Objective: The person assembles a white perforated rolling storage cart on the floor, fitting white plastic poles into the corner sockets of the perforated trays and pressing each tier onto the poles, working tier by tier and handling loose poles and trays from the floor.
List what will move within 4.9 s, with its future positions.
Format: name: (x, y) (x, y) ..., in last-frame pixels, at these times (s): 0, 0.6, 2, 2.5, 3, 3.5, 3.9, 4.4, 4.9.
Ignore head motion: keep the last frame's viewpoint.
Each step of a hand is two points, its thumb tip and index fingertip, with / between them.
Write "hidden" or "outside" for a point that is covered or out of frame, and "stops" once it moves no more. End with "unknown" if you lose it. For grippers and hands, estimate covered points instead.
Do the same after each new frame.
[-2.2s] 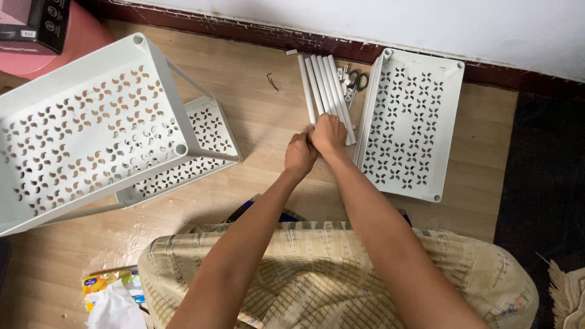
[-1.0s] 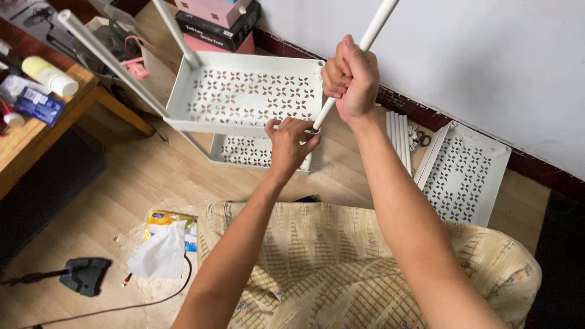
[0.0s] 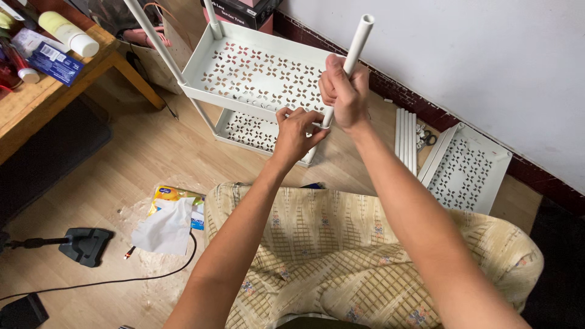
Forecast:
white perforated storage cart: (259, 93) (260, 91) (264, 85) (265, 79) (272, 81) (279, 83) (300, 85) (296, 82) (281, 80)
white plastic pole: (347, 71) (351, 63) (349, 75) (354, 80) (238, 36) stops
left hand: (328, 132)/(322, 123) (329, 125)/(322, 116) (330, 129)/(326, 119) (332, 125)/(329, 114) (314, 120)/(283, 101) (298, 108)/(259, 101) (276, 100)/(267, 76) (235, 83)/(239, 86) (329, 152)/(327, 154)
right hand: (334, 57)/(338, 91) (344, 32)/(348, 72) (330, 56)/(347, 84) (355, 39)/(345, 78) (392, 29)/(370, 36) (349, 77)/(349, 71) (352, 101)/(347, 100) (327, 112)/(330, 109) (383, 116)/(381, 114)

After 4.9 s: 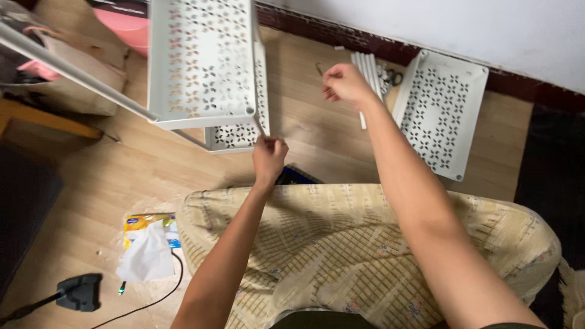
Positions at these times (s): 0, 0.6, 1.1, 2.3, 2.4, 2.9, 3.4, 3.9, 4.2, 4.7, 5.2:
white perforated storage cart: (208, 78) (208, 78) (208, 78) (210, 53) (208, 52) (205, 51) (202, 52) (196, 54) (204, 52) (195, 55) (197, 52)
white plastic pole: (358, 90) (367, 66) (378, 51) (221, 14) (215, 21) (193, 27) (185, 48) (145, 46) (175, 39) (140, 56) (165, 49)
left hand: (280, 140)/(280, 141) (366, 116)/(363, 102) (363, 118)/(359, 104) (245, 110)/(232, 101) (245, 111)/(231, 102) (244, 110)/(229, 104) (242, 113)/(228, 102) (241, 112)/(227, 106) (245, 107)/(232, 100) (240, 111)/(225, 105) (243, 108)/(229, 98)
right hand: (325, 80)/(322, 78) (363, 101)/(367, 100) (359, 92)/(365, 90) (221, 18)/(241, 62) (217, 20)/(240, 63) (197, 27)/(231, 65) (185, 58)/(216, 88) outside/(192, 45) outside/(199, 46) (124, 18)/(184, 51) outside/(182, 52)

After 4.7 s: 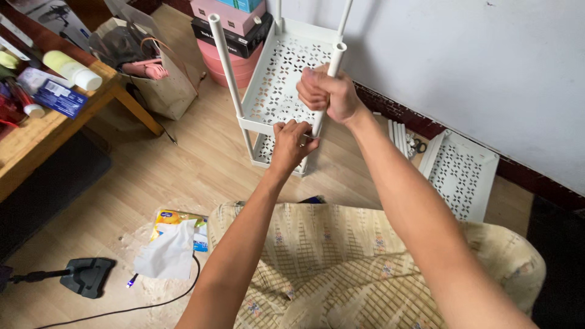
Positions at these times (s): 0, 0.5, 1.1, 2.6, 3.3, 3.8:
white perforated storage cart: (285, 96) (288, 95) (286, 97) (288, 94) (285, 98) (296, 107)
white plastic pole: (327, 90) (327, 87) (325, 85) (332, 97) (332, 104) (358, 109)
left hand: (318, 142)/(310, 134) (319, 141)/(314, 131) (316, 140)/(309, 132) (317, 143)/(310, 134) (316, 145)/(309, 136) (342, 168)/(334, 158)
right hand: (311, 67)/(328, 92) (325, 56)/(317, 92) (316, 62)/(323, 95) (309, 82)/(328, 103) (316, 70)/(314, 104) (328, 135)/(336, 118)

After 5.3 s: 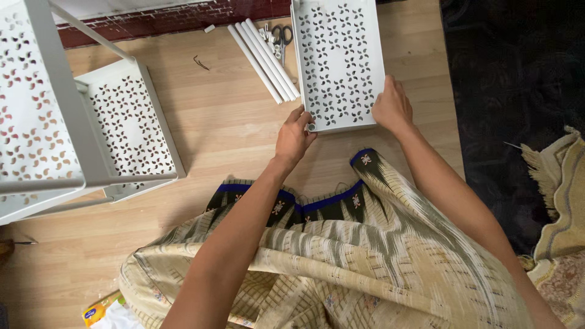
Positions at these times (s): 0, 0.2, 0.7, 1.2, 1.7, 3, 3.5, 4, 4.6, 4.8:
white perforated storage cart: (69, 128) (69, 128) (69, 128) (69, 128) (69, 128) (50, 67) (43, 71) (39, 66) (41, 75) (35, 78)
white perforated tray: (339, 62) (340, 59) (307, 8) outside hidden hidden hidden hidden hidden hidden
left hand: (313, 134)/(311, 123) (314, 132)/(311, 120) (279, 116)/(272, 103) (165, 85)/(131, 56) unknown
right hand: (380, 97)/(384, 81) (383, 95)/(385, 81) (366, 54)/(368, 40) outside unknown

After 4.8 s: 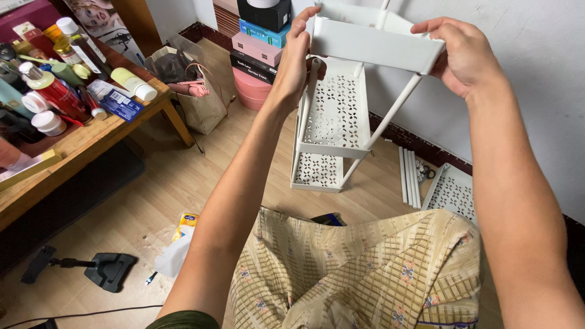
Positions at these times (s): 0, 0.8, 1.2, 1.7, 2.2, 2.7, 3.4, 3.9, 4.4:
white perforated storage cart: (331, 121) (332, 122) (331, 122) (332, 120) (331, 120) (335, 120) (344, 121) (334, 124) (343, 116)
white plastic pole: (308, 101) (308, 104) (307, 105) (310, 94) (309, 95) (314, 95) (313, 107) (284, 95) (277, 77)
white plastic pole: (393, 111) (393, 111) (393, 111) (393, 111) (393, 111) (393, 111) (393, 111) (393, 111) (352, 118)
white perforated tray: (375, 38) (373, 32) (378, 28) (381, 25) (382, 27) (384, 30) (380, 28) (352, 37) (359, 19)
left hand: (304, 34)/(318, 7) (319, 40)/(323, 16) (310, 48)/(315, 20) (316, 81)/(320, 90) (315, 80)/(319, 91) (319, 82)/(323, 92) (314, 77)/(319, 94) (269, 53)/(279, 67) (337, 109)/(342, 93)
right hand: (436, 35)/(417, 31) (422, 17)/(425, 14) (325, 59)/(324, 28) (322, 55)/(323, 28) (322, 58)/(326, 32) (325, 63)/(329, 37) (359, 46)/(356, 17) (385, 76)/(384, 60) (349, 68)/(345, 53)

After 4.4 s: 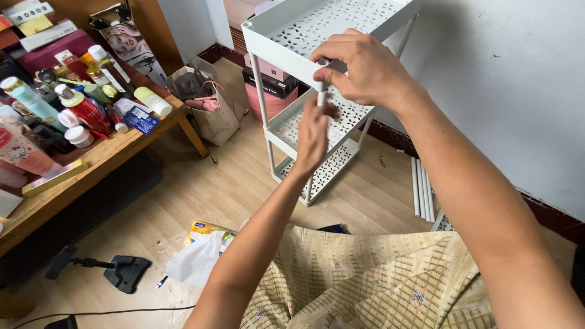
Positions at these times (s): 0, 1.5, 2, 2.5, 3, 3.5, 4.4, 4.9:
white perforated storage cart: (324, 123) (316, 115) (317, 121) (326, 124) (319, 122) (319, 127) (318, 122) (334, 118)
white plastic pole: (319, 123) (310, 116) (309, 130) (294, 143) (266, 115) (282, 58) stops
white perforated tray: (331, 32) (331, 20) (332, 22) (330, 35) (323, 38) (312, 39) (319, 35) (347, 19)
left hand: (320, 117)/(326, 102) (321, 103)/(326, 113) (320, 105)/(325, 115) (300, 104)/(302, 110) (255, 85)/(261, 89) (274, 89)/(254, 81) (343, 111)/(345, 122) (349, 105)/(342, 120)
right hand: (319, 77)/(315, 64) (316, 79)/(314, 67) (315, 83)/(310, 68) (417, 40)/(420, 15) (415, 71)/(420, 33) (387, 79)/(394, 58) (339, 81)/(338, 70) (340, 67)/(343, 57)

